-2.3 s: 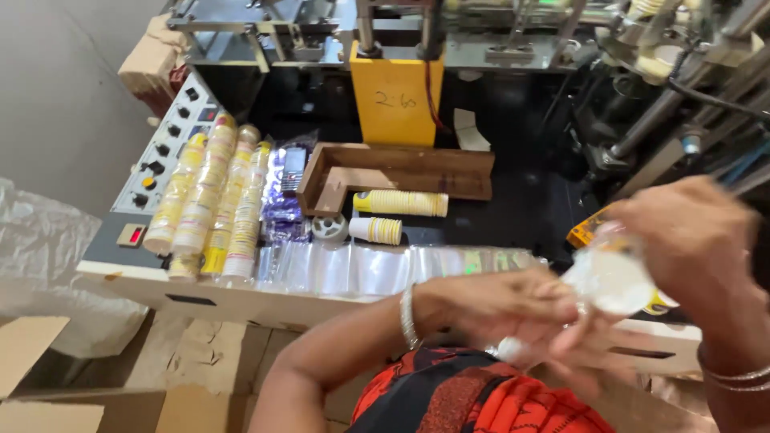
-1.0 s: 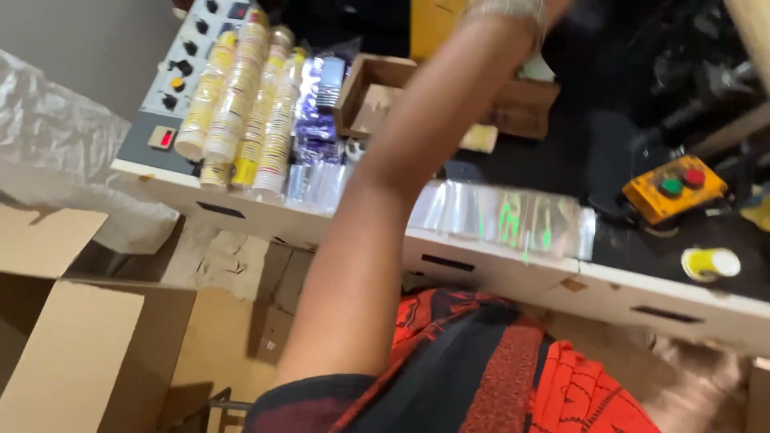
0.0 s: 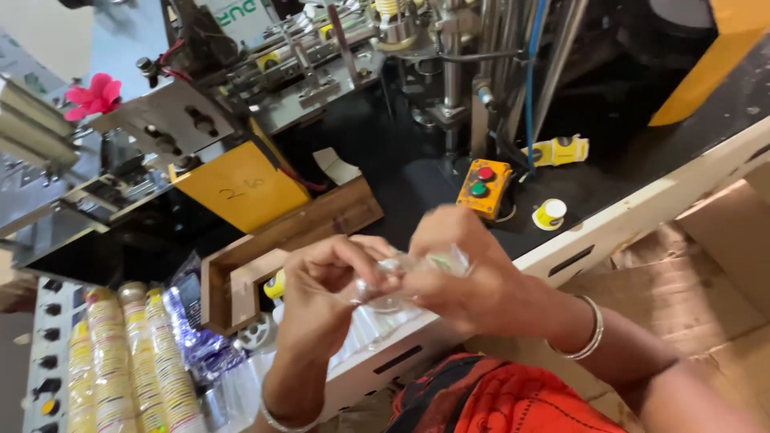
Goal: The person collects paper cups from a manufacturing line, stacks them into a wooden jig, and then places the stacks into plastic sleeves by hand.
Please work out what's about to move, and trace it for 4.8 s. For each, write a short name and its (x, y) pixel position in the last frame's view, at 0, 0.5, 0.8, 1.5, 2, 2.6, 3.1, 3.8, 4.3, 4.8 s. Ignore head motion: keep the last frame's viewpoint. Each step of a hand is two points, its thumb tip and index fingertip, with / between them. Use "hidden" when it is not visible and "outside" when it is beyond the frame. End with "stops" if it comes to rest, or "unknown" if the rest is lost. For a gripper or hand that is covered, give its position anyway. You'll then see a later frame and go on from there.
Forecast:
sleeved stack of paper cups: (385, 292) (449, 305) (452, 266) hidden hidden hidden hidden hidden hidden hidden
medium stack of yellow paper cups: (277, 285) (277, 285) (277, 285) (277, 285) (302, 255) (309, 246) (276, 236) (293, 245) stops
long stack of yellow paper cups: hidden hidden hidden hidden hidden hidden hidden (410, 7) (400, 82) (389, 156)
left hand: (389, 276)/(376, 276) (435, 277)/(435, 248) (432, 239)/(443, 248) (396, 350)/(397, 332) (301, 303)/(291, 286) (297, 276)/(289, 248) (285, 264)/(269, 243) (350, 306)/(344, 264) (313, 278)/(305, 246) (289, 283)/(289, 275)
right hand: (413, 286)/(405, 278) (457, 296)/(469, 279) (526, 275)/(535, 268) unknown

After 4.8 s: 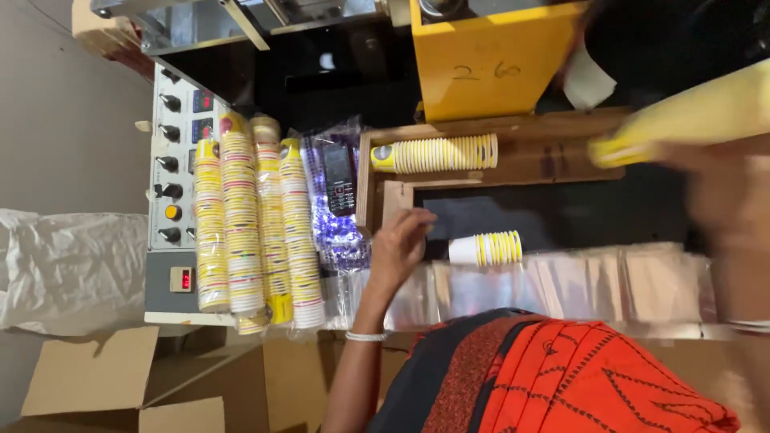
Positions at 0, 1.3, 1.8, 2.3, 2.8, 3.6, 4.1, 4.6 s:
short stack of white and yellow cups: (485, 249) (485, 249) (494, 243) (512, 250) (485, 207) (461, 210) stops
long stack of yellow paper cups: (692, 118) (542, 140) (531, 146) stops
small stack of a few yellow cups: hidden hidden (561, 209) (430, 210) (451, 212) (425, 214) stops
clear plastic sleeve: hidden hidden hidden hidden hidden (559, 303) (602, 340) (586, 340)
left hand: (427, 227)/(432, 217) (546, 162)/(606, 142) (459, 264)/(485, 218) (502, 262)/(497, 227) (440, 225)/(448, 189) (536, 306)/(548, 272) (611, 327)/(604, 313) (604, 341)/(595, 326)
right hand: (622, 159)/(644, 132) (599, 155)/(604, 150) (566, 214)/(575, 214) (519, 255)/(522, 246) (499, 210)/(502, 205) (647, 301)/(641, 302) (635, 352)/(650, 347) (596, 346)/(612, 352)

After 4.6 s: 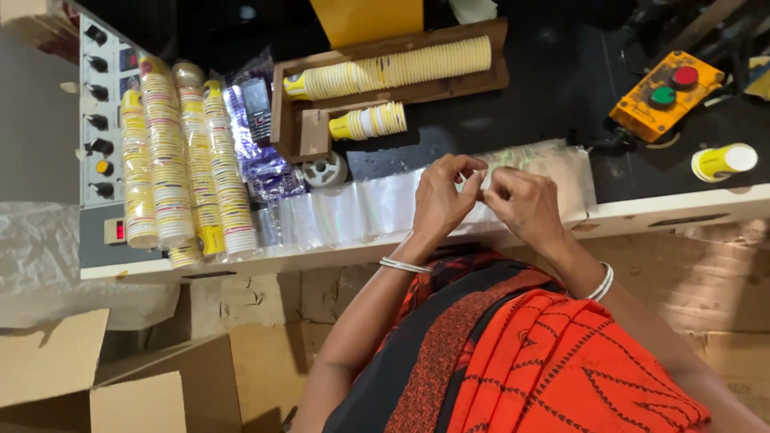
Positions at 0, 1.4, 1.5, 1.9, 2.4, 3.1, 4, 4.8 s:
medium stack of yellow paper cups: (337, 79) (337, 79) (337, 79) (364, 88) (436, 64) (512, 76) (564, 218) (649, 264)
long stack of yellow paper cups: (439, 61) (439, 61) (439, 61) (460, 133) (494, 210) (543, 218) (625, 144) (737, 169)
clear plastic sleeve: (479, 188) (405, 129) (363, 115) (349, 112) (357, 96) (490, 86) (633, 220) (759, 228)
left hand: (486, 175)/(481, 169) (365, 103)/(366, 105) (324, 83)/(326, 85) (318, 62)/(317, 63) (325, 8)/outside (532, 182)/(533, 176) (649, 159)/outside (742, 269)/(721, 291)
right hand: (485, 187)/(500, 192) (457, 121)/(455, 122) (445, 93)/(448, 84) (459, 106)/(437, 119) (443, 37)/(400, 49) (532, 137)/(530, 137) outside outside

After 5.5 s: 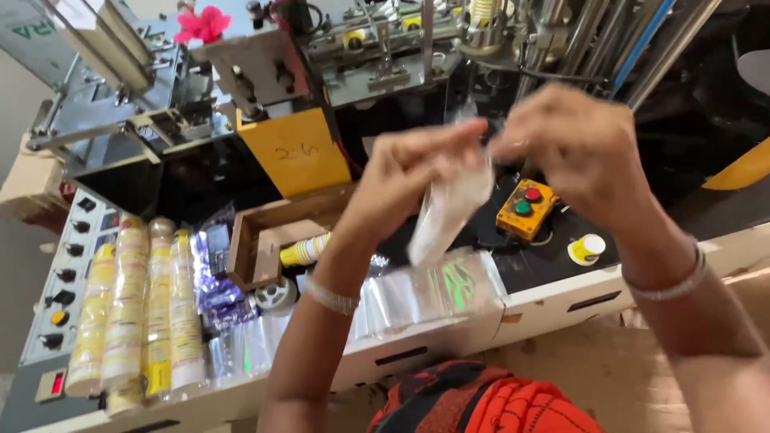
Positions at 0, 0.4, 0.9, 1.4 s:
medium stack of yellow paper cups: (436, 231) (452, 320) hidden hidden
long stack of yellow paper cups: (463, 186) (442, 277) (449, 256) (460, 292)
clear plastic sleeve: (451, 204) (445, 281) (443, 254) (463, 284)
left hand: (449, 159)/(471, 139) (449, 225)/(452, 228) (442, 223)/(438, 216) (453, 258)/(446, 249)
right hand: (515, 140)/(499, 136) (473, 226)/(461, 213) (429, 290)/(451, 234) (501, 283)/(513, 284)

